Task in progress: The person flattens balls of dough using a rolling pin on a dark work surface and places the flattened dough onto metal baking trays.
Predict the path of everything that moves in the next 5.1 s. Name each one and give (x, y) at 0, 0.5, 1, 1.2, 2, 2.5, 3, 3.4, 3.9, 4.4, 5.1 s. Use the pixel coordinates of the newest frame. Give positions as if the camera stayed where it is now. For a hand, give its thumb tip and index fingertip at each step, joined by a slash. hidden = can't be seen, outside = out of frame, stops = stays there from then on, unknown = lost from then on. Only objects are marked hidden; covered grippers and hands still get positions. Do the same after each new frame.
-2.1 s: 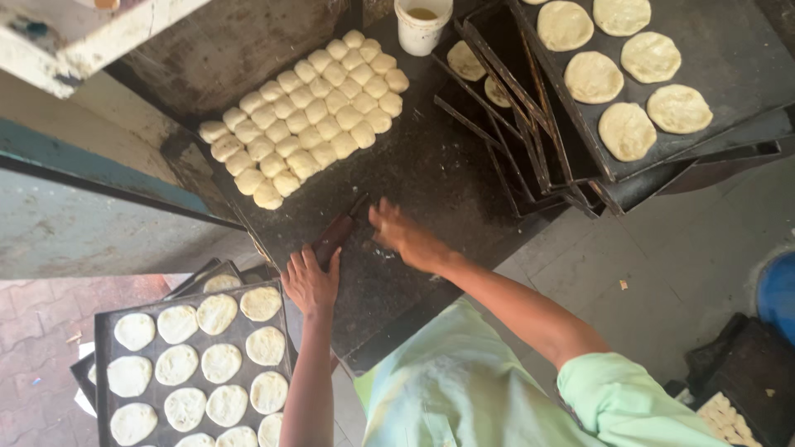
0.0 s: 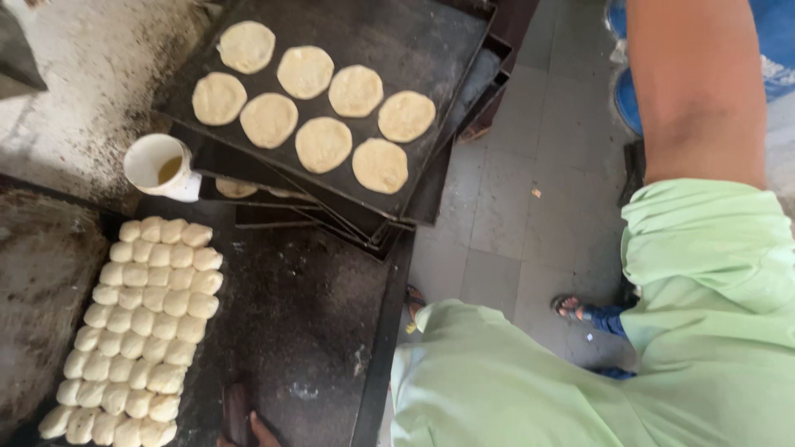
dark wooden rolling pin: hidden hidden hidden (221, 406) (219, 392) (205, 396) (212, 392) (253, 376) (212, 411) (225, 401) (237, 392)
piece of pale dough: hidden hidden (433, 24) (414, 63) (388, 85) stops
piece of pale dough: (207, 258) (207, 258) (207, 258) (207, 258) (198, 230) (250, 332) (262, 365) (258, 366) (261, 371) (365, 155) (381, 27)

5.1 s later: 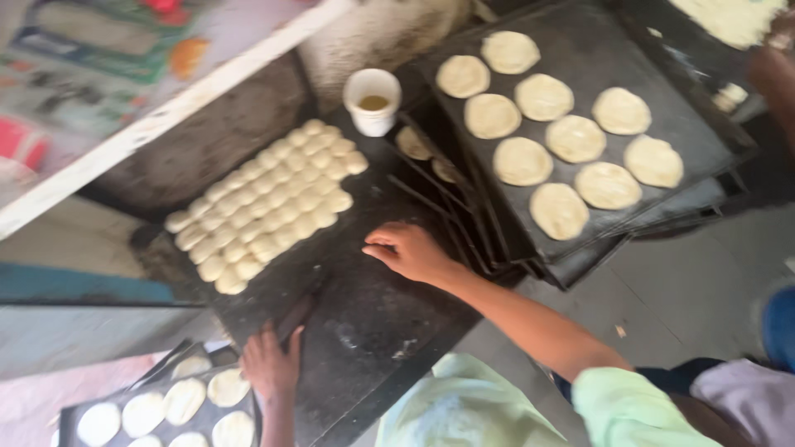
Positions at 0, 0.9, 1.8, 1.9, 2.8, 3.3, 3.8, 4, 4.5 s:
dark wooden rolling pin: (292, 320) (280, 323) (311, 304) (324, 331) (268, 330) (288, 328) (275, 330) (276, 330) (304, 328)
piece of pale dough: (338, 200) (343, 273) (322, 329) (322, 329) (571, 73) stops
piece of pale dough: (323, 216) (323, 216) (323, 216) (323, 216) (323, 216) (323, 216) (335, 317) (315, 299) (328, 342)
left hand: (298, 330)/(267, 324) (284, 337)/(254, 326) (313, 329)/(285, 307) (318, 344)/(295, 317) (281, 336)/(246, 343) (292, 339)/(256, 336) (281, 339)/(246, 339) (282, 345)/(249, 343) (306, 345)/(277, 330)
right hand: (375, 244)/(376, 237) (351, 303)/(332, 290) (338, 277)/(336, 270) (346, 298)/(341, 289) (578, 69)/(576, 76) (327, 267)/(321, 250) (343, 332)/(328, 312) (325, 318)/(312, 304) (340, 322)/(333, 305)

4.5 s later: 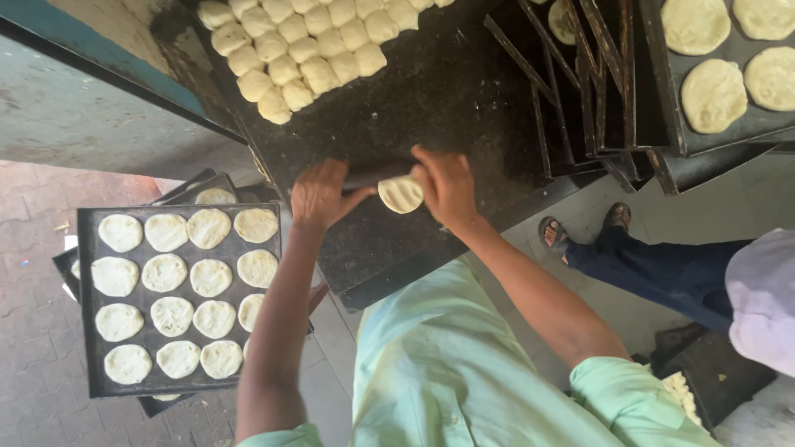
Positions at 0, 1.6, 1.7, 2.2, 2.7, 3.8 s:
dark wooden rolling pin: (376, 173) (353, 167) (359, 156) (363, 151) (357, 148) (406, 198)
piece of pale dough: (369, 60) (369, 60) (369, 60) (390, 68) (405, 148) (408, 169)
left hand: (374, 191)/(344, 168) (362, 176)/(330, 165) (364, 172)/(333, 160) (366, 164)/(330, 153) (360, 164)/(327, 150) (402, 205)/(379, 177)
right hand: (418, 174)/(413, 155) outside (689, 22)/(674, 29) (413, 78)/(403, 58) (412, 161)/(395, 148) (434, 158)/(431, 143)

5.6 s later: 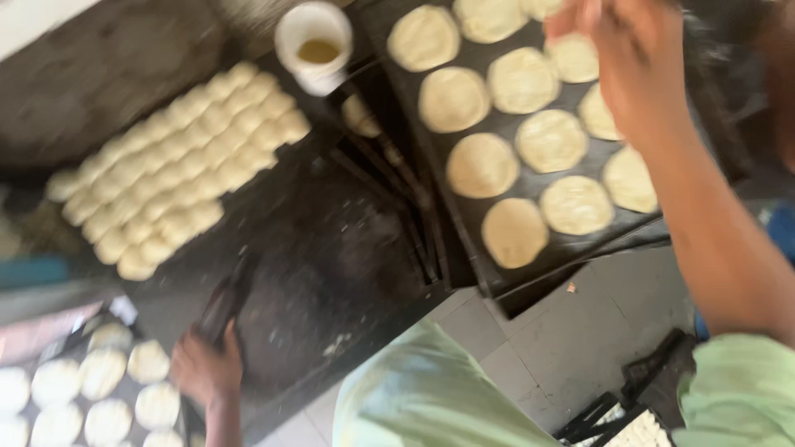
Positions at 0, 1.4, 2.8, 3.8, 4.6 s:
dark wooden rolling pin: (221, 310) (213, 308) (217, 334) (206, 343) (191, 334)
piece of pale dough: (205, 215) (275, 321) (325, 312) (600, 28) hidden
piece of pale dough: (178, 228) (178, 228) (178, 228) (178, 228) (202, 267)
left hand: (231, 324)/(192, 328) (215, 324)/(180, 314) (229, 349)/(204, 355) (222, 354)/(185, 368) (203, 346)/(162, 348)

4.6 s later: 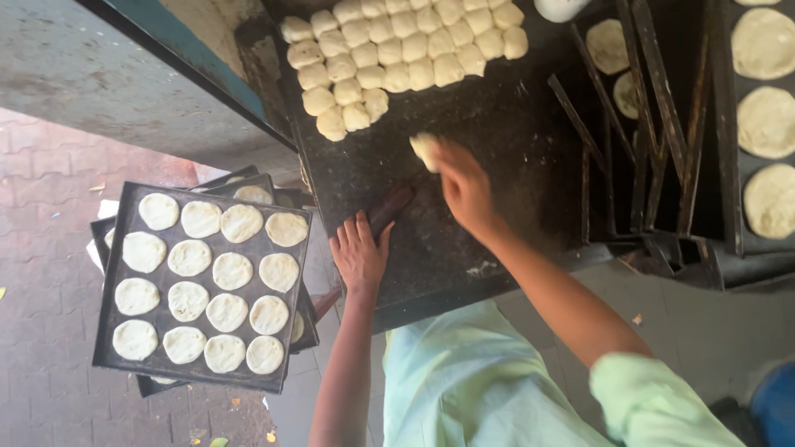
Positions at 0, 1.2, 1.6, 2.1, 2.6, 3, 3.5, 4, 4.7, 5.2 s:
dark wooden rolling pin: (386, 209) (417, 214) (406, 238) (338, 204) (322, 211) (310, 217) (369, 211) (385, 200) (376, 191) (413, 207)
piece of pale dough: (426, 151) (437, 221) (437, 221) (532, 227) outside outside hidden hidden hidden hidden
piece of pale dough: (374, 102) (374, 102) (374, 102) (374, 102) (374, 102) (374, 102) (372, 103) (449, 199) (447, 219) (442, 217)
left hand: (391, 223)/(360, 211) (422, 236)/(393, 210) (415, 257)/(397, 226) (391, 222)/(360, 217) unknown
right hand: (444, 169)/(432, 158) (462, 188)/(460, 179) (461, 220)/(460, 206) (537, 217)/(531, 207) outside outside (382, 132)/(366, 113) (466, 202)/(457, 177) (422, 269)/(437, 219) (465, 178)/(461, 168)

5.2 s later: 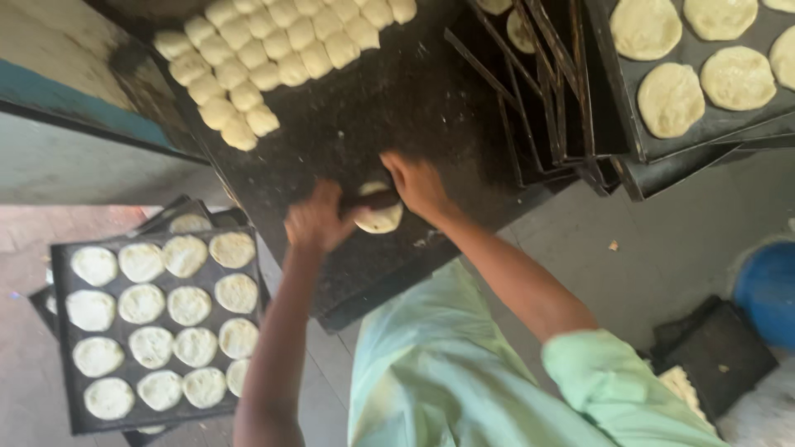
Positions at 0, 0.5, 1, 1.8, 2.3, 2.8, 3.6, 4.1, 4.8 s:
dark wooden rolling pin: (371, 201) (307, 204) (291, 165) (344, 118) (344, 118) (344, 118) (344, 118) (344, 118) (328, 149)
square metal baking tray: (708, 50) (708, 50) (708, 50) outside (523, 135) (146, 330) (149, 323) stops
piece of pale dough: (785, 56) (785, 56) (785, 56) outside (631, 250) (208, 371) stops
piece of pale dough: outside outside outside outside (601, 157) (173, 325) (188, 327) stops
piece of pale dough: hidden hidden hidden outside (548, 75) (138, 288) (161, 295) stops
piece of pale dough: hidden hidden hidden outside outside (110, 249) (137, 259) stops
piece of pale dough: hidden hidden hidden hidden hidden (142, 205) (177, 235) stops
piece of pale dough: hidden hidden hidden hidden hidden (168, 250) (198, 272) stops
piece of pale dough: hidden hidden hidden hidden hidden (205, 288) (223, 307) stops
piece of pale dough: (378, 209) (376, 209) (756, 97) (727, 182) (706, 245) (242, 335) (238, 346) stops
piece of pale dough: (262, 120) (262, 120) (262, 120) (262, 120) (262, 120) (262, 120) (209, 126) (352, 192) (383, 185)
left hand: (369, 211)/(337, 192) (332, 209)/(299, 207) (419, 162)/(395, 131) (742, 104)/(703, 105) (384, 294)/(371, 264) outside (307, 282)/(297, 271) (293, 191)/(256, 165) (319, 182)/(294, 161)
right hand: (389, 165)/(383, 155) (373, 198)/(379, 177) outside/(791, 89) outside (628, 179)/(620, 128) (260, 314)/(258, 308) (222, 150)/(205, 139) (358, 190)/(343, 175) (387, 192)/(377, 170)

